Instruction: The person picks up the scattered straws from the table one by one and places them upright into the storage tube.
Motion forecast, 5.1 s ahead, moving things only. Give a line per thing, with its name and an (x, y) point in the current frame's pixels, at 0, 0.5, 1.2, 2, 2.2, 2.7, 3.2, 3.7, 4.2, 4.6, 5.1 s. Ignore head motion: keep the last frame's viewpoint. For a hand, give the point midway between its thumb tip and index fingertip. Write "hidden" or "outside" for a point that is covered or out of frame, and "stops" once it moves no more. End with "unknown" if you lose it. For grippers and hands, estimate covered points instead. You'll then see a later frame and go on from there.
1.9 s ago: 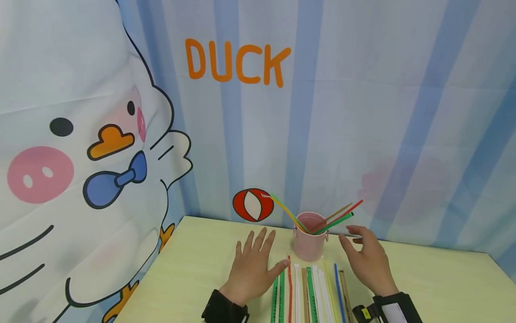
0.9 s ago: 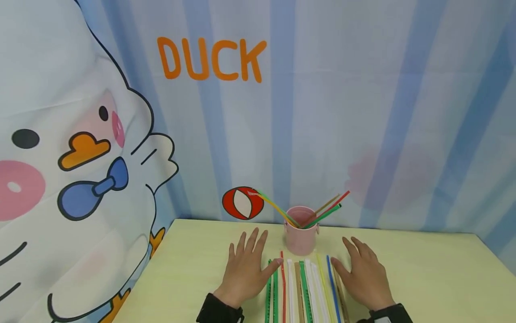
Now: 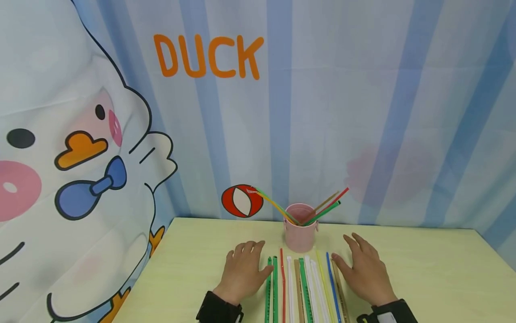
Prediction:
green wrapped straw: (268, 291) (268, 292) (263, 291) (259, 268) (256, 252) (265, 210) (275, 213) (280, 214) (286, 216) stops
left hand: (268, 248) (266, 272) (263, 278) (262, 249) (257, 236) (264, 203) (272, 203) (283, 214) (281, 225) (276, 238) (271, 242)

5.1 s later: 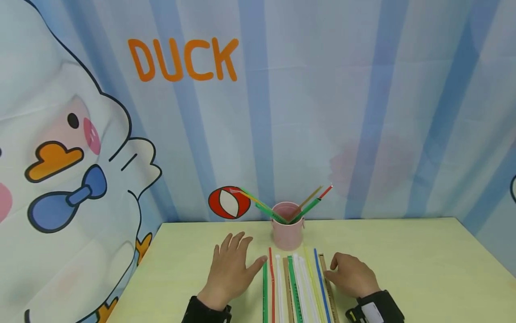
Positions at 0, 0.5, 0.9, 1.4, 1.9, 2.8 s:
brown paper-wrapped straw: (330, 291) (330, 291) (330, 290) (335, 284) (344, 269) (348, 244)
right hand: (323, 265) (323, 269) (324, 273) (329, 271) (334, 253) (347, 223)

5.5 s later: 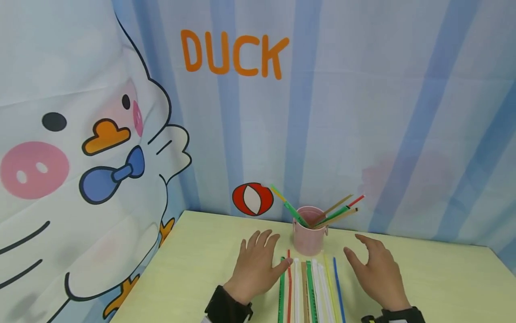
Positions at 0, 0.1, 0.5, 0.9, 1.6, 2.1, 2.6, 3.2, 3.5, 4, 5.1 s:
green wrapped straw: (281, 293) (281, 293) (281, 293) (281, 293) (281, 293) (278, 294) (274, 291) (276, 277) (277, 257) (285, 213) (293, 216)
left hand: (283, 242) (283, 243) (282, 245) (283, 246) (281, 266) (276, 281) (274, 279) (275, 259) (275, 242) (283, 209) (295, 217)
right hand: (343, 235) (342, 240) (342, 243) (344, 242) (342, 244) (343, 251) stops

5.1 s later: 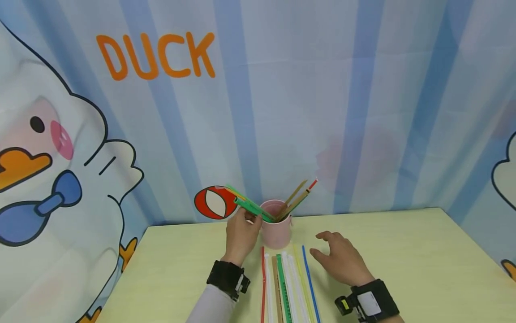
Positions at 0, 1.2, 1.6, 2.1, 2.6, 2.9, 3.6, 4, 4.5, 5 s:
blue plastic straw: (311, 284) (311, 284) (311, 284) (311, 284) (309, 280) (312, 280) (336, 255) (341, 220) (317, 182) (299, 193)
left hand: (259, 212) (250, 240) (246, 235) (245, 234) (247, 241) (248, 244) (246, 243) stops
right hand: (308, 237) (304, 238) (302, 238) (301, 238) (305, 264) (309, 271) (326, 238) (332, 209) (307, 181) (293, 192)

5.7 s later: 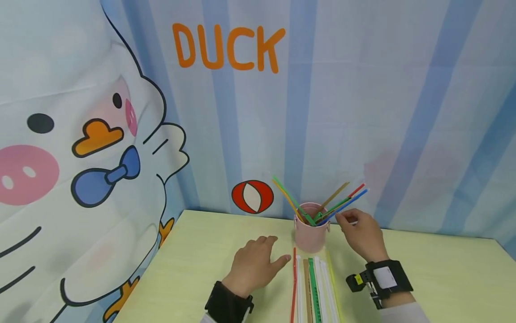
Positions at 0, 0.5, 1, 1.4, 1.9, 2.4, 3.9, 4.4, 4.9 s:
red plastic straw: (294, 285) (294, 285) (294, 285) (294, 285) (294, 284) (285, 281) (279, 197) (286, 206) (293, 214)
left hand: (280, 243) (280, 242) (282, 241) (288, 261) (291, 275) (284, 274) (285, 197) (296, 209) (296, 220)
right hand: (332, 212) (350, 221) (346, 234) (346, 237) stops

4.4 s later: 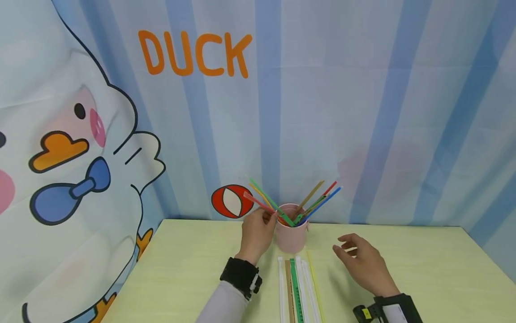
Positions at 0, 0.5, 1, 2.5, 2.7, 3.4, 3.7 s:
red plastic straw: (265, 208) (272, 216) stops
left hand: (275, 211) (276, 221) (262, 228) (259, 236) unknown
right hand: (328, 236) (328, 236) (327, 236) (319, 249) (316, 258) (317, 280) (318, 280)

